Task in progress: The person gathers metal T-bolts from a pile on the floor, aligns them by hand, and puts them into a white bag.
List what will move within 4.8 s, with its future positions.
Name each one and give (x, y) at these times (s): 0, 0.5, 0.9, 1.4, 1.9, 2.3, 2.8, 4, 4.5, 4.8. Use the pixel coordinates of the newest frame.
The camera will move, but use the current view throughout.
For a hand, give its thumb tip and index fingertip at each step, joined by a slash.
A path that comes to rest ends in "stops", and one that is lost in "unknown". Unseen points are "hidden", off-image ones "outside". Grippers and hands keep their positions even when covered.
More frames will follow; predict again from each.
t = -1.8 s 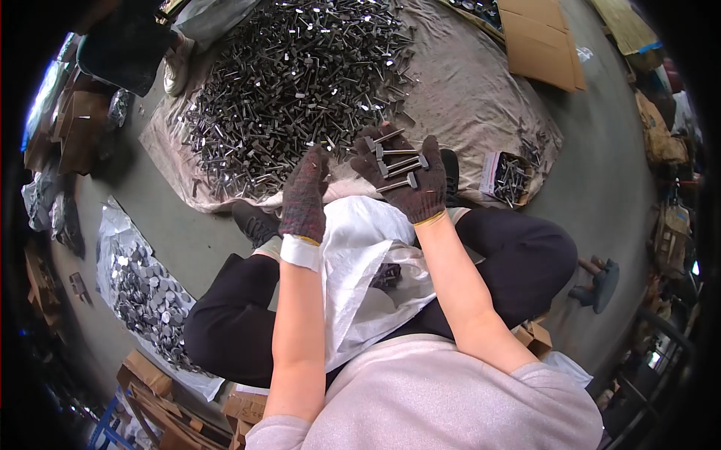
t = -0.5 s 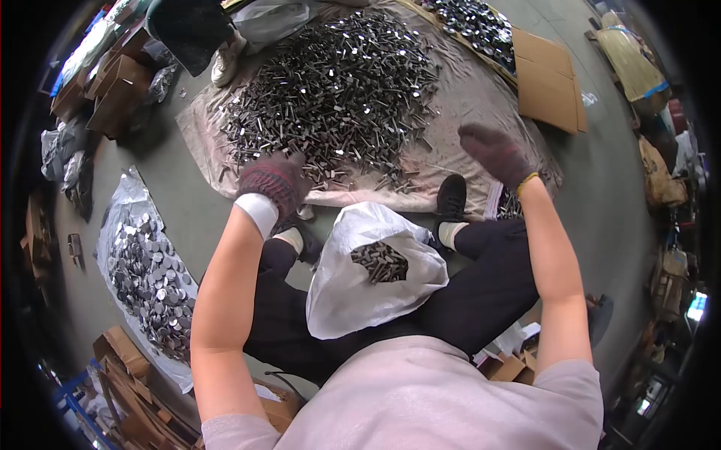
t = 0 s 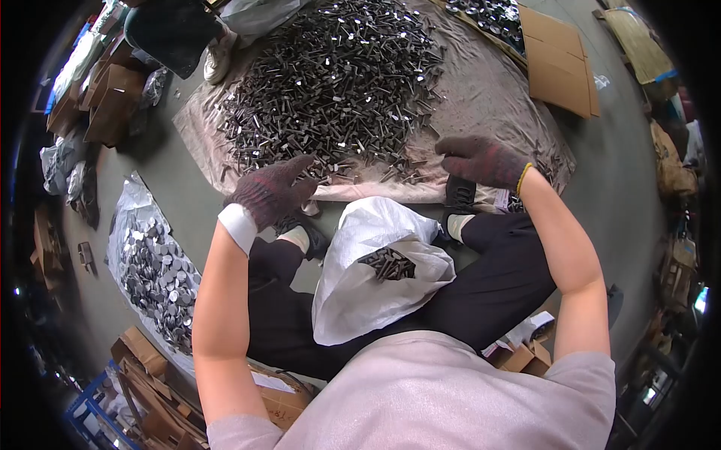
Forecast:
handful of metal T-bolts: hidden hidden hidden hidden (401, 134) (417, 130) (373, 89) (427, 86) (417, 102) (410, 95)
right hand: (448, 166)/(440, 151) (400, 172)/(384, 163) (399, 153)/(385, 139) (383, 140)/(386, 115) (398, 143)/(395, 134) (420, 115)/(419, 114) (374, 74)/(367, 64) (473, 38)/(463, 47) (439, 73)/(433, 84) (397, 106)/(396, 97)

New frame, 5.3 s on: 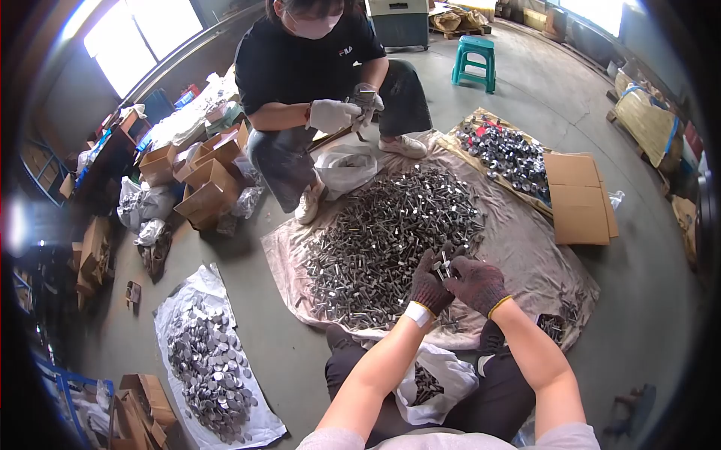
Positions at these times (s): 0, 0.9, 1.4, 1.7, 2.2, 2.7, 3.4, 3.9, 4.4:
handful of metal T-bolts: (443, 267) (433, 270) (430, 278) (422, 304) (407, 335) (409, 335) (413, 336) (411, 335) hidden
left hand: (429, 252)/(449, 244) (407, 249)/(441, 238) (397, 257)/(431, 247) (401, 276)/(436, 265) (382, 316)/(409, 298) (385, 320)/(413, 302) (391, 321)/(416, 304) (390, 321)/(412, 303) (410, 290)/(389, 274)
right hand: (448, 281)/(459, 272) (462, 272)/(465, 263) (451, 284)/(458, 277) (432, 325)/(442, 316) (431, 328)/(434, 318) (434, 319)/(435, 309) (446, 314)/(445, 301) (447, 311)/(451, 290) (422, 282)/(395, 278)

